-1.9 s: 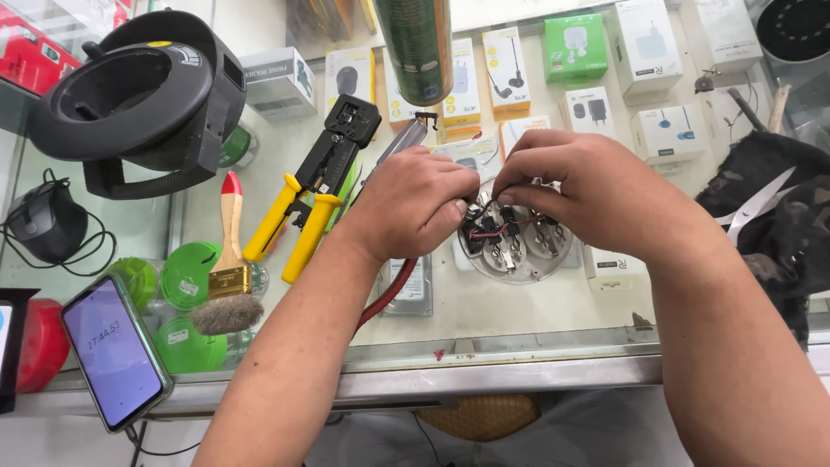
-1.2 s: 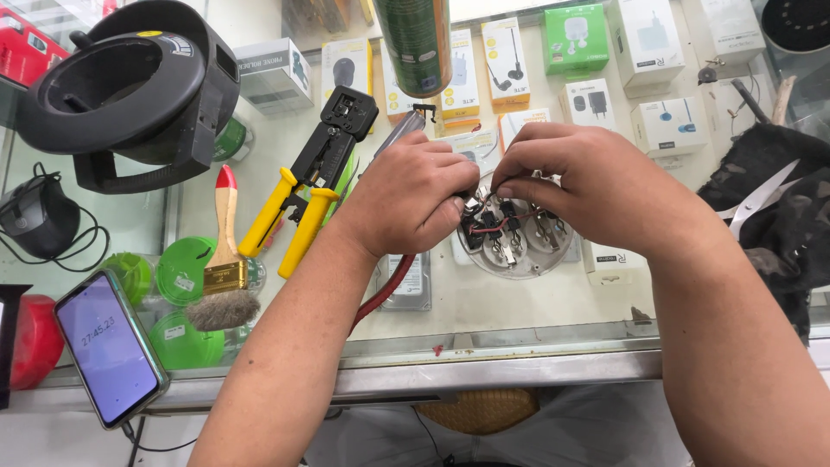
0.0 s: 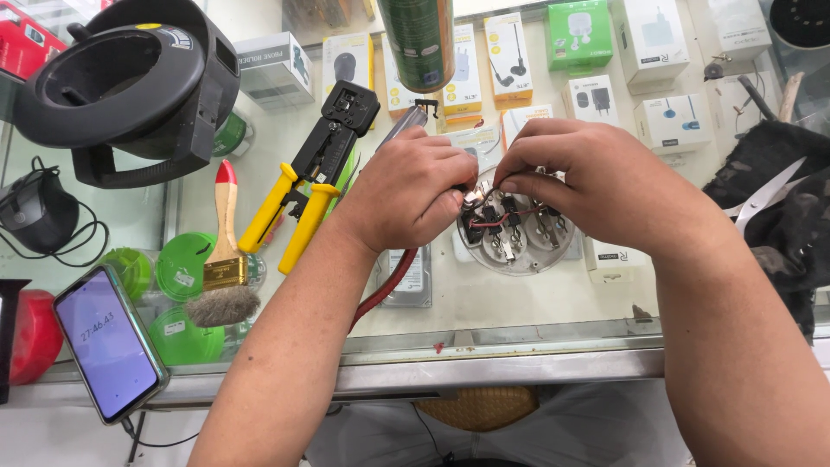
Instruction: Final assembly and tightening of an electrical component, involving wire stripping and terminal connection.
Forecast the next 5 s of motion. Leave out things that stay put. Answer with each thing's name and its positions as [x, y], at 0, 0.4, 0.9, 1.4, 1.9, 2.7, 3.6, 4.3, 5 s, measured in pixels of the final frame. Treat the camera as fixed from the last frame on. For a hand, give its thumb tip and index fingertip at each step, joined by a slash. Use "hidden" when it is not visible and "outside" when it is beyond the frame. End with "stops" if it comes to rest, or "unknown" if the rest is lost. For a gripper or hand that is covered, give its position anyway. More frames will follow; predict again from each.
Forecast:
teal lighter: [464, 193] [447, 134] [453, 175] [453, 175] [453, 175] [453, 175] [453, 175] [450, 146] [436, 190]
left hand: [454, 198]/[457, 192] [431, 154]/[446, 130] [439, 151]/[449, 145] [475, 201]/[480, 210] [482, 201]/[482, 207] [479, 206]/[474, 217] [396, 159]/[422, 155] [430, 158]/[422, 145] [454, 192]/[422, 196]
right hand: [503, 185]/[500, 188] [506, 186]/[503, 189] [507, 187]/[504, 192] [512, 187]/[509, 197] [507, 193]/[509, 196] [510, 189]/[517, 194] [514, 185]/[503, 186] [504, 187]/[504, 186] [496, 185]/[490, 193]

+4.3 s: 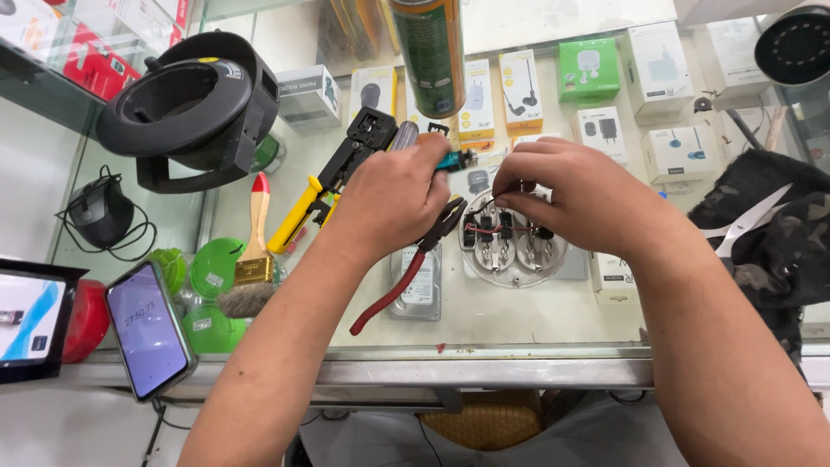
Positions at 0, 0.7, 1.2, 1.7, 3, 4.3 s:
teal lighter: [449, 161] [437, 198] [440, 216] [451, 217] [452, 219] [445, 223]
round white socket plate with wires: [515, 239] [504, 245] [502, 253] stops
left hand: [437, 175]/[431, 163] [457, 205]/[429, 207] [456, 229]/[427, 222] [448, 228]/[451, 219] [446, 228]/[450, 218] [436, 229]/[438, 221]
right hand: [501, 201]/[502, 200] [494, 198]/[488, 206] [490, 213]/[479, 217] stops

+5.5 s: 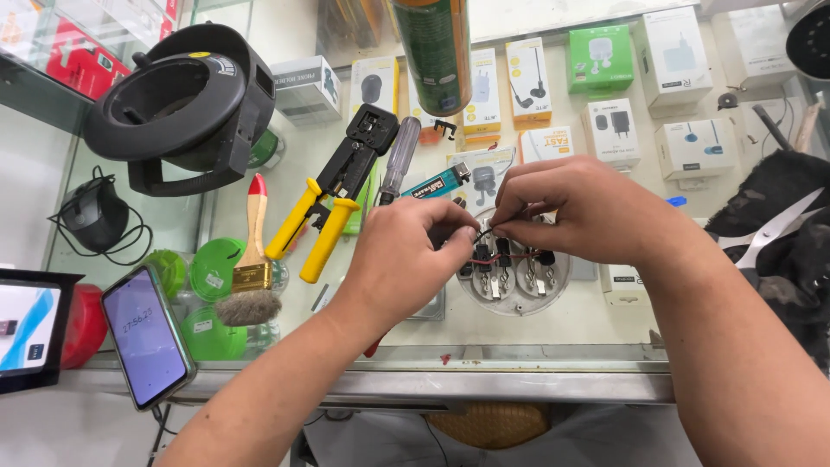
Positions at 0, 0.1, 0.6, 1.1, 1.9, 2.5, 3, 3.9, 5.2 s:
round white socket plate with wires: [515, 265] [517, 267] [516, 270] [513, 268] [516, 274] [518, 276] [514, 276] [510, 273] [506, 283]
left hand: [467, 233]/[474, 236] [470, 236]/[477, 234] [477, 237]/[476, 239] [468, 240]/[473, 236] [456, 241]/[448, 164] [468, 240]/[469, 185] [466, 233]/[473, 209] [480, 244]/[489, 236] [471, 242]/[480, 246]
right hand: [500, 233]/[502, 232] [500, 233]/[502, 233] [500, 229]/[508, 231] [504, 223]/[513, 229] [499, 231]/[507, 233] [493, 240]/[495, 239] [494, 239]/[498, 242] [492, 236]/[498, 231] [493, 243]/[514, 245]

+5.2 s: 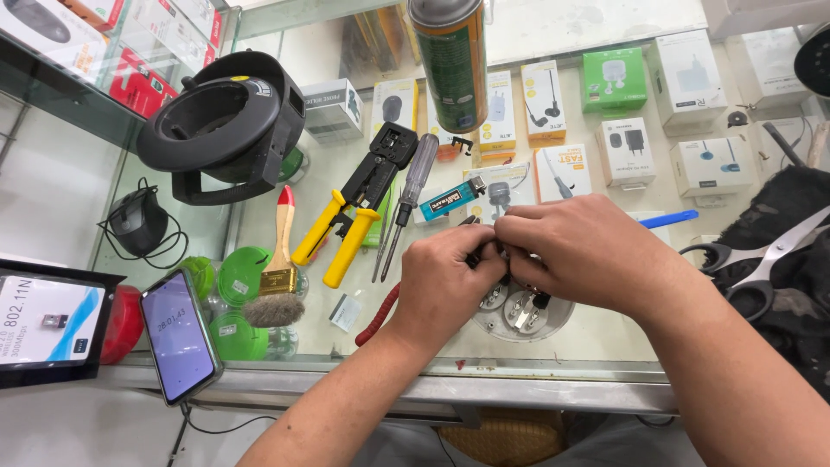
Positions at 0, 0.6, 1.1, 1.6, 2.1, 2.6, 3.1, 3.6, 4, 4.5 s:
round white socket plate with wires: [521, 291] [524, 281] [525, 284] [514, 279] [514, 276] [503, 274] [493, 279] [495, 284] [494, 272] [508, 265]
left hand: [488, 250]/[497, 254] [465, 230]/[484, 207] [488, 242]/[484, 245] [474, 229]/[484, 228] [477, 241]/[483, 240] [469, 219]/[475, 223] [460, 251]/[467, 246] [436, 220]/[448, 201] [437, 208]/[454, 183] [449, 199]/[442, 188]
right hand: [509, 252]/[529, 254] [521, 249]/[522, 248] [515, 242]/[527, 250] [507, 245]/[508, 252] [503, 243]/[509, 249] [491, 257]/[484, 251] [493, 245]/[488, 242] [491, 264]/[488, 259] [494, 238]/[494, 238] [496, 227]/[500, 226]

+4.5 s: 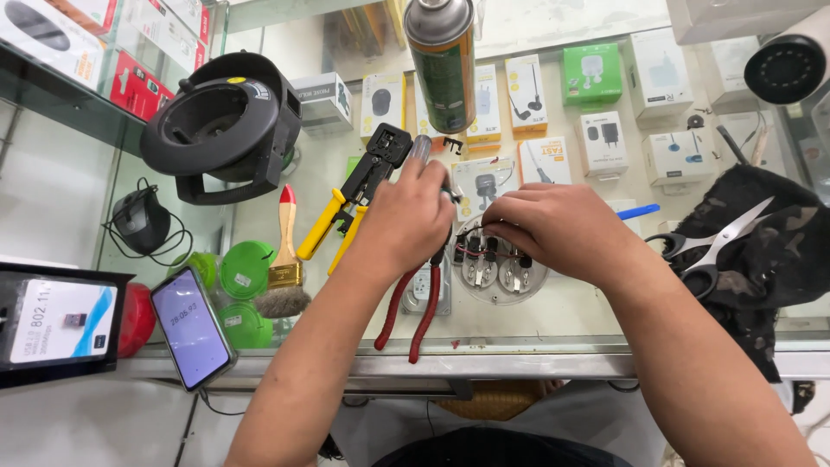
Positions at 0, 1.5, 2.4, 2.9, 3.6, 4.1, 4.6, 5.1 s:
teal lighter: [447, 193] [445, 257] [444, 257] [444, 256] [444, 256] [446, 253] [445, 252] [431, 236]
left hand: [447, 198]/[440, 187] [450, 263]/[445, 237] [444, 267]/[445, 236] [443, 268]/[444, 236] [444, 266]/[444, 236] [449, 264]/[445, 233] [448, 264]/[445, 232] [433, 248]/[435, 220]
right hand: [491, 224]/[494, 223] [481, 244]/[470, 244] [482, 243]/[471, 243] [482, 243]/[473, 244] stops

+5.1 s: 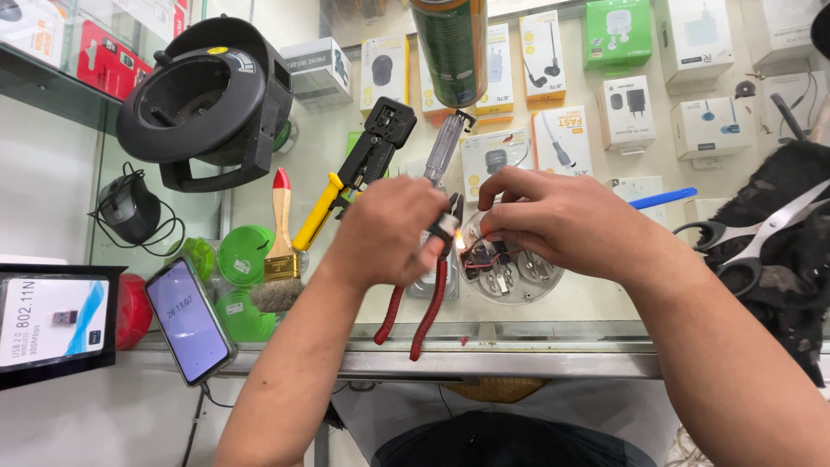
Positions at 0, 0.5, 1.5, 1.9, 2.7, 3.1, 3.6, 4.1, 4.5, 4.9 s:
teal lighter: [437, 226] [414, 210] stops
round white socket plate with wires: [511, 256] [516, 254] [519, 257] [516, 257] [506, 262] [505, 264] [496, 268] [494, 270] [491, 273] [498, 278]
left hand: [440, 241]/[442, 208] [424, 226]/[431, 214] [425, 243]/[419, 202] [472, 245]/[475, 240] [433, 257]/[437, 240] [464, 238]/[466, 232] [468, 282]/[450, 219] [468, 276]/[457, 232] [461, 281]/[457, 235] [394, 277]/[407, 251]
right hand: [496, 231]/[490, 234] [499, 228]/[498, 227] [503, 224]/[506, 229] [503, 225]/[508, 231] [495, 229]/[505, 229] [498, 229]/[507, 231] [497, 241]/[494, 237] [517, 248]/[498, 250] [540, 267]/[518, 238] [763, 264]/[762, 236]

